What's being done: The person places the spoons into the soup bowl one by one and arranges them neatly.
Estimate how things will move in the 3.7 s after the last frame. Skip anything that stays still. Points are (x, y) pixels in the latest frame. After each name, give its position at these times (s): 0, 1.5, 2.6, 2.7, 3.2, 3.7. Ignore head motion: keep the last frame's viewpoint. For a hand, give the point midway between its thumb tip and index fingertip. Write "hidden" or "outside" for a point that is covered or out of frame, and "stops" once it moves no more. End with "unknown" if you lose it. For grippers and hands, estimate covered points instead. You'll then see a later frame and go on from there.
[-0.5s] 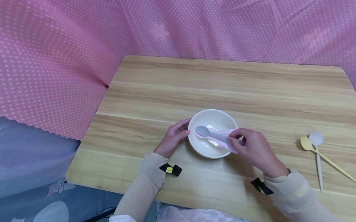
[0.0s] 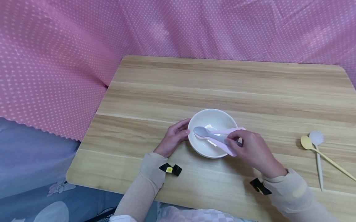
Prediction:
right hand: (224, 141) (260, 137) (292, 145) (295, 146) (313, 151) (326, 157)

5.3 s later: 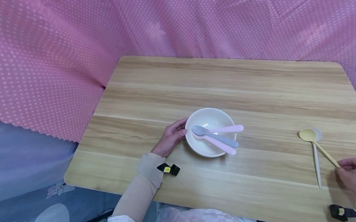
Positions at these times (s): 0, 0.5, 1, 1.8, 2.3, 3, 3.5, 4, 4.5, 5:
long yellow spoon: (324, 151) (321, 150) (317, 145) (312, 138) (308, 136) (285, 125) (262, 122) (234, 127) (221, 131) (219, 135)

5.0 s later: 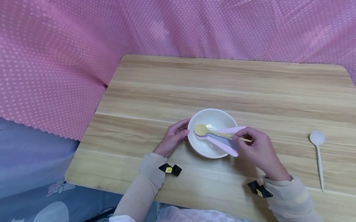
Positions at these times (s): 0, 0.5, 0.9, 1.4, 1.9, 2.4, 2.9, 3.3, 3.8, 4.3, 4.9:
long off-white spoon: (320, 160) (320, 160) (320, 160) (320, 160) (320, 160) (320, 160) (320, 160) (320, 160) (326, 159) (325, 159) (318, 153)
right hand: (230, 138) (232, 139) (243, 140) (270, 145) (288, 152) (301, 157) (318, 162) (321, 166) (322, 167) (320, 167) (317, 164)

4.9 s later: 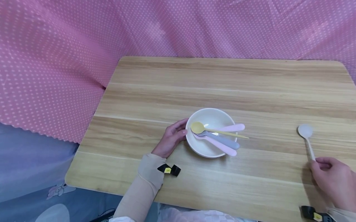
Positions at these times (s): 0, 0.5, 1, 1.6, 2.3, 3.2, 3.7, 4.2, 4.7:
long off-white spoon: (311, 152) (302, 147) (295, 141) (287, 136) (278, 128) (243, 124) (220, 131) (214, 132) (215, 131)
right hand: (315, 162) (306, 157) (302, 151) (297, 144) (287, 132) (253, 128) (230, 133) (224, 135) (227, 134)

